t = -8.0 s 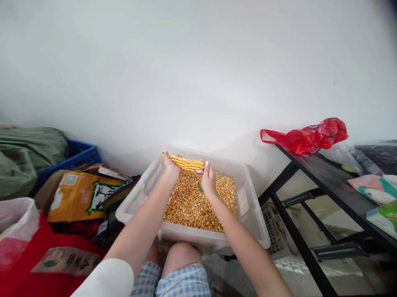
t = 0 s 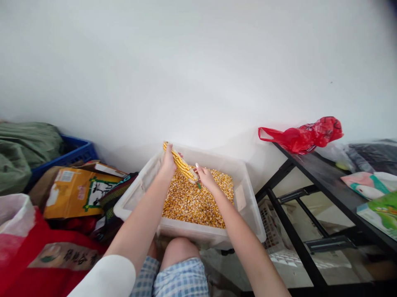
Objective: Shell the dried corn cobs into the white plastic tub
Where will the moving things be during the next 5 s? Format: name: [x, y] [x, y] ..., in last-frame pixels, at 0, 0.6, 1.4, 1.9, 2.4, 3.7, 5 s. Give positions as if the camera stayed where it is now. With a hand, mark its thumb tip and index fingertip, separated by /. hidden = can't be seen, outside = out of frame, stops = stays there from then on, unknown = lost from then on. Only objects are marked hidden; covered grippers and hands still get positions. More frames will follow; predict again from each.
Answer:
yellow dried corn cob: [181, 163] [177, 163] [181, 164] [182, 163] [184, 163] [187, 168] [188, 173]
left hand: [171, 144]/[178, 151] [167, 147]/[173, 153] [175, 145]/[179, 151] [178, 145]/[181, 149] [183, 144]/[184, 149] [185, 148]/[189, 154] [189, 153]/[195, 160]
right hand: [198, 166]/[193, 172] [192, 171]/[190, 167] [188, 182]/[186, 176] [183, 188]/[187, 172] [186, 182]/[186, 175] [191, 170]/[190, 177] [189, 173]/[190, 179]

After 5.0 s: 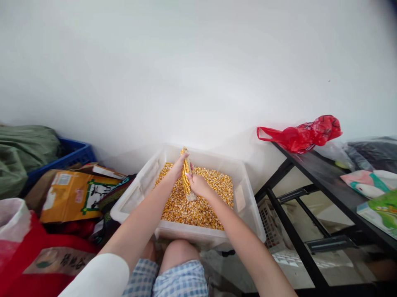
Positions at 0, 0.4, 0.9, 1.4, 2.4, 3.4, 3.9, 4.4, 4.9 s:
yellow dried corn cob: [187, 174] [198, 163] [220, 164] [226, 169] [215, 163] [206, 157] [223, 170] [223, 168] [220, 168]
left hand: [188, 154]/[193, 162] [200, 157]/[202, 158] [212, 181]/[214, 174] [216, 187]/[218, 180] [212, 169]/[214, 174] [208, 166]/[209, 169] [215, 180]/[210, 175] [219, 182]/[216, 183] [217, 180]/[213, 179]
right hand: [187, 174]/[188, 181] [204, 162]/[197, 165] [233, 160]/[222, 158] [237, 163]/[224, 158] [220, 157]/[215, 157] [216, 157]/[210, 156] [244, 165]/[232, 161] [243, 161]/[231, 160] [235, 159]/[226, 159]

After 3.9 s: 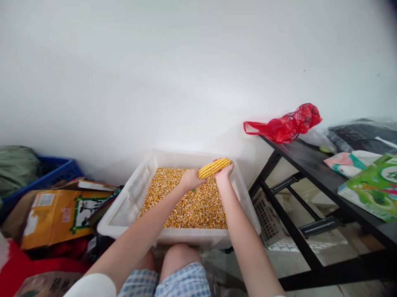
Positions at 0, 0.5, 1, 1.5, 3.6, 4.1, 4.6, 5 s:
yellow dried corn cob: [213, 168] [213, 167] [211, 167] [204, 165] [196, 179] [185, 193] stops
left hand: [206, 180]/[202, 175] [211, 181]/[209, 183] [209, 179]/[206, 179] [205, 173]/[205, 174] [201, 188]/[196, 179] [191, 194]/[192, 185] [192, 190]/[193, 182] [191, 187]/[192, 180]
right hand: [234, 161]/[222, 159] [232, 158]/[221, 158] [225, 157]/[216, 157] [220, 156]/[210, 159] [207, 161]/[204, 164] [191, 168]/[190, 172] [189, 168]/[188, 172] [187, 166]/[186, 171]

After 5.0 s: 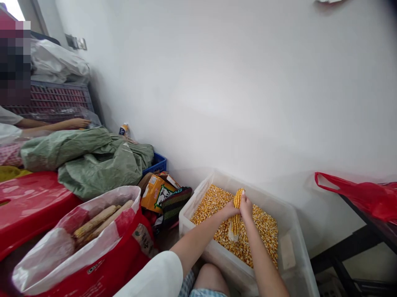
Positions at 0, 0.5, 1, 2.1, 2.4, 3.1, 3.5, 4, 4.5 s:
yellow dried corn cob: [236, 214] [237, 212] [240, 211] [244, 206] [243, 207] [242, 208] stops
left hand: [244, 214]/[244, 207] [243, 216]/[246, 209] [244, 217]/[248, 208] [248, 212]/[251, 200] [247, 211]/[250, 201] [248, 211]/[251, 202] stops
right hand: [244, 193]/[239, 196] [248, 194]/[242, 198] [255, 194]/[246, 198] [261, 191]/[251, 191] [261, 191]/[250, 190] [260, 191]/[251, 190] [257, 191]/[251, 192] stops

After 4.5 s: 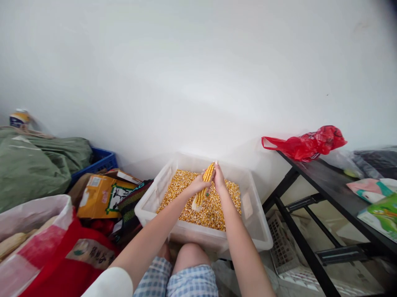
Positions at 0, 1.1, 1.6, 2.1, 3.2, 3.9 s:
left hand: [210, 186]/[213, 179] [209, 187]/[212, 183] [209, 186]/[211, 183] [209, 186]/[211, 183] [206, 186]/[207, 187] [206, 184]/[207, 184]

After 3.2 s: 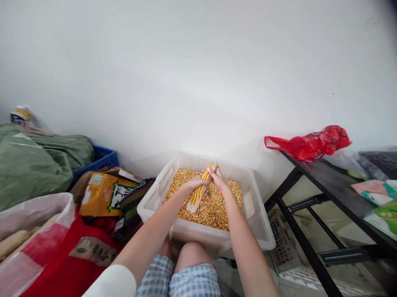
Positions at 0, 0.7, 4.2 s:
yellow dried corn cob: [201, 187] [201, 185] [204, 174]

